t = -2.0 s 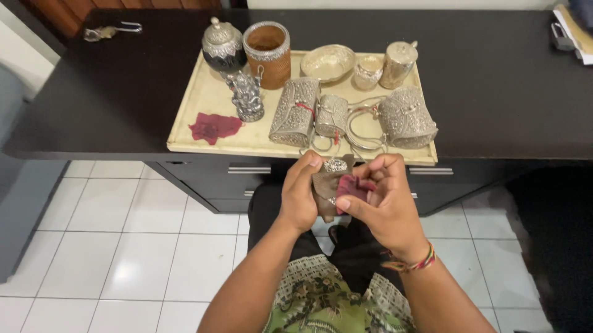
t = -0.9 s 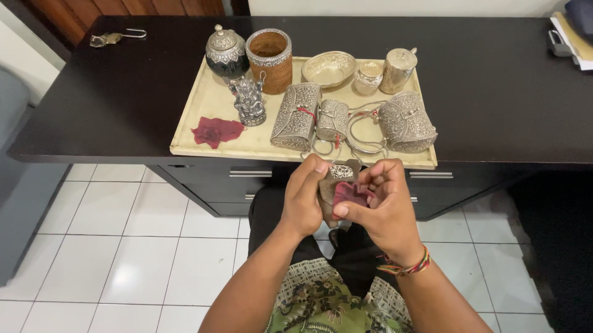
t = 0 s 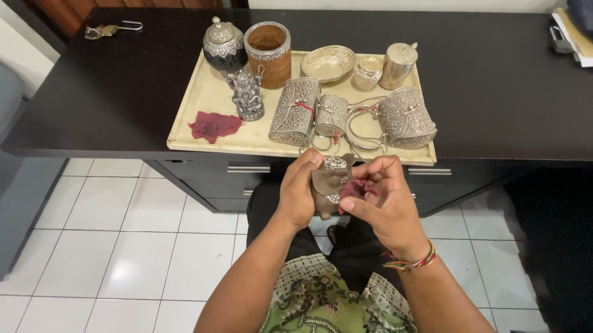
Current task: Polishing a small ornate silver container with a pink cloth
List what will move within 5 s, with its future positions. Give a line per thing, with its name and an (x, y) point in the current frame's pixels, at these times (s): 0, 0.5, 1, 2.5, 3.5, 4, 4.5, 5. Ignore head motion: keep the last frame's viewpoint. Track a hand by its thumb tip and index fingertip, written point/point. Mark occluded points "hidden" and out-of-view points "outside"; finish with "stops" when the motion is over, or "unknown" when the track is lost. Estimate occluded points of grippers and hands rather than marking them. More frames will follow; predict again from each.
pink polishing cloth: (357, 191) (352, 197) (351, 197) (360, 196) (384, 207) (366, 194) (367, 191) (352, 198)
left hand: (319, 162)/(327, 172) (330, 163)/(335, 176) (326, 166)/(335, 176) (321, 162)/(335, 170) (320, 156)/(339, 170) (303, 164)/(330, 166) (300, 167)/(320, 164) (295, 165)/(318, 159)
right hand: (342, 202)/(372, 171) (342, 204)/(376, 170) (340, 206)/(376, 171) (346, 206)/(377, 178) (375, 201)/(383, 204) (344, 199)/(367, 190) (350, 187)/(360, 199) (345, 203)/(348, 183)

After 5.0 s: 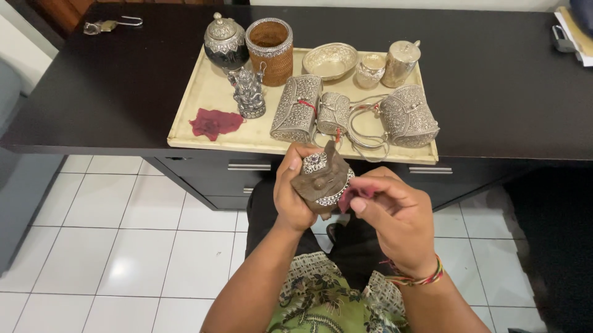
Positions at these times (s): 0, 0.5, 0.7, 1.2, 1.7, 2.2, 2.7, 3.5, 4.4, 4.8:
brown figurine with ornate silver trim: (322, 180) (330, 185) (329, 184) (330, 186) (330, 186) (334, 189) (328, 185) (330, 179) stops
pink polishing cloth: (354, 195) (365, 188) (361, 184) (363, 183) (364, 182) (368, 182) (362, 182) (366, 176) (367, 180) (365, 181)
left hand: (297, 162)/(320, 157) (303, 169)/(327, 158) (301, 165)/(324, 157) (302, 166)/(323, 160) (306, 165)/(330, 158) (308, 171)/(331, 161) (307, 162)/(330, 155) (306, 156)/(331, 151) stops
right hand: (347, 200)/(350, 180) (363, 178)/(370, 186) (360, 182)/(364, 178) (363, 178)/(367, 177) (364, 173)/(371, 183) (367, 173)/(369, 175) (364, 179)/(366, 175) (367, 170)/(366, 169) (365, 174)/(373, 177) (361, 178)/(374, 184)

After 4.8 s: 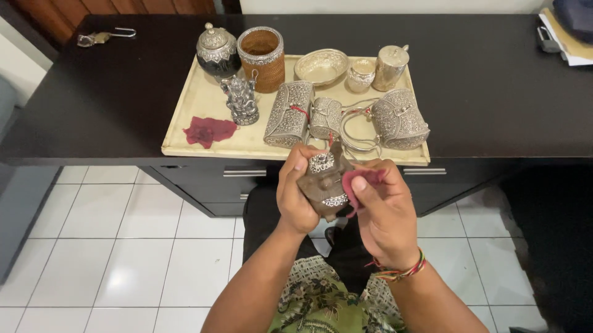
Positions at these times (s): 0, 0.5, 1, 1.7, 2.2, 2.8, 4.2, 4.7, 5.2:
pink polishing cloth: (358, 184) (359, 183) (357, 184) (357, 185) (362, 181) (365, 179) (367, 200) (363, 204) (357, 204)
left hand: (299, 160)/(325, 154) (299, 157)/(324, 151) (296, 158)/(321, 153) (298, 160)/(322, 156) (302, 161)/(326, 157) (309, 157)/(331, 159) (332, 186)/(323, 164) (297, 168)/(324, 160) (289, 176)/(313, 157)
right hand: (354, 181)/(367, 187) (356, 182)/(361, 180) (352, 184)/(355, 175) (354, 182)/(360, 184) (364, 169)/(365, 180) (366, 170)/(367, 182) (362, 194)/(362, 192) (351, 199)/(361, 203) (350, 196)/(360, 213)

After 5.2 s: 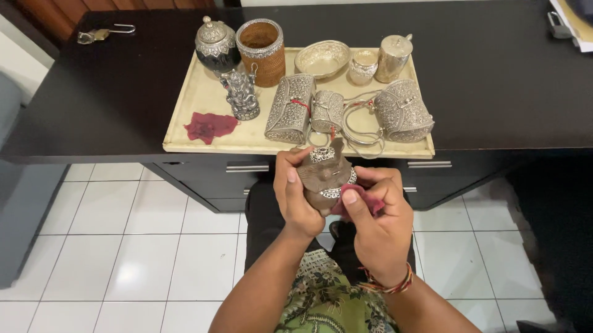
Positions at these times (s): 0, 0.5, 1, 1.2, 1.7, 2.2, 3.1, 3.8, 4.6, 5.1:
brown figurine with ornate silver trim: (325, 177) (324, 177) (326, 181) (324, 178) (330, 176) (331, 180) (335, 180) (336, 182) (336, 178) (330, 174)
pink polishing cloth: (358, 200) (359, 194) (364, 190) (361, 186) (366, 185) (363, 186) (368, 198) (376, 189) (373, 194) (365, 191)
left hand: (289, 172)/(313, 153) (290, 176)/(311, 154) (291, 175)/(313, 159) (290, 171)/(313, 160) (294, 169)/(317, 157) (296, 167)/(320, 160) (300, 170)/(324, 157) (304, 176)/(325, 157) (296, 165)/(322, 157) (297, 165)/(321, 156)
right hand: (351, 191)/(361, 208) (354, 184)/(364, 203) (355, 178)/(366, 197) (351, 180)/(357, 195) (360, 177)/(364, 192) (359, 177)/(365, 191) (359, 193)/(368, 201) (366, 177)/(369, 188) (356, 185)/(365, 193) (356, 181)/(363, 187)

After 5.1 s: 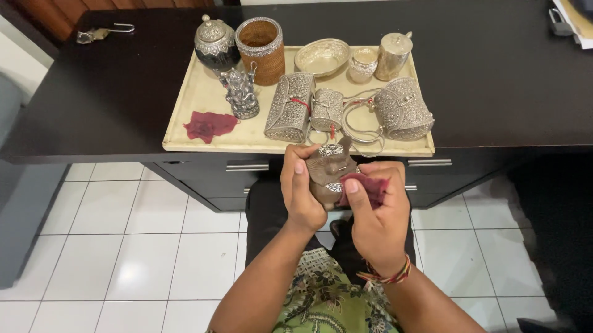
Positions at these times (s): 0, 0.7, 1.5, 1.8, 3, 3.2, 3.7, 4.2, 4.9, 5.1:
brown figurine with ornate silver trim: (330, 172) (330, 174) (328, 160) (336, 132) (323, 145) (322, 151) (330, 165) (330, 176) (332, 177) (335, 175)
pink polishing cloth: (365, 189) (368, 181) (359, 170) (356, 148) (352, 166) (351, 168) (356, 177) (359, 178) (361, 171) (370, 160)
left hand: (296, 163)/(320, 154) (298, 166)/(319, 153) (302, 148)/(320, 138) (321, 109)/(336, 98) (291, 127)/(322, 117) (287, 131)/(319, 123) (296, 140)/(329, 133) (298, 143)/(332, 142) (303, 141)/(340, 144) (309, 142)/(349, 146)
right hand: (355, 178)/(363, 184) (357, 168)/(365, 186) (345, 159)/(357, 170) (346, 136)/(359, 153) (336, 156)/(342, 160) (338, 156)/(343, 158) (350, 177)/(360, 162) (352, 171)/(351, 151) (356, 164)/(356, 151) (351, 161)/(360, 156)

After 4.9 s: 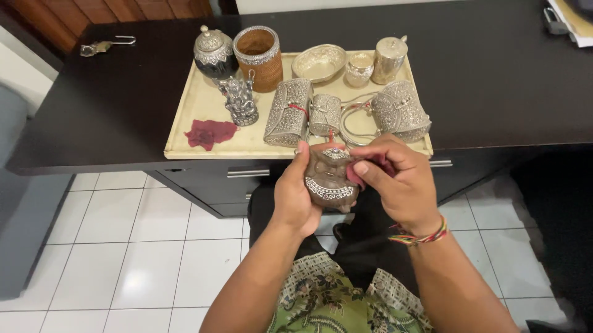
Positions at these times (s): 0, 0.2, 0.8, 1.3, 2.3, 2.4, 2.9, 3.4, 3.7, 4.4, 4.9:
brown figurine with ornate silver trim: (331, 179) (334, 176) (334, 163) (330, 175) (335, 177) (334, 178) (333, 178) (332, 179) (330, 177) (341, 181) (335, 176)
pink polishing cloth: (359, 172) (367, 161) (367, 150) (363, 173) (372, 182) (367, 180) (371, 185) stops
left hand: (302, 143)/(338, 145) (308, 145)/(347, 148) (302, 140)/(333, 132) (292, 149)/(332, 158) (309, 147)/(340, 169) (307, 145)/(335, 172) (310, 146)/(337, 172) (310, 148)/(337, 169) (303, 145)/(336, 164) (316, 149)/(345, 175) (306, 146)/(330, 170)
right hand: (354, 166)/(353, 152) (349, 163)/(358, 157) (359, 142)/(359, 140) (354, 168)/(368, 170) (360, 168)/(364, 173) (359, 167)/(366, 172) (356, 175)/(360, 174) (355, 177)/(361, 178) (362, 185)/(366, 174) (360, 184)/(378, 180) (358, 184)/(375, 178)

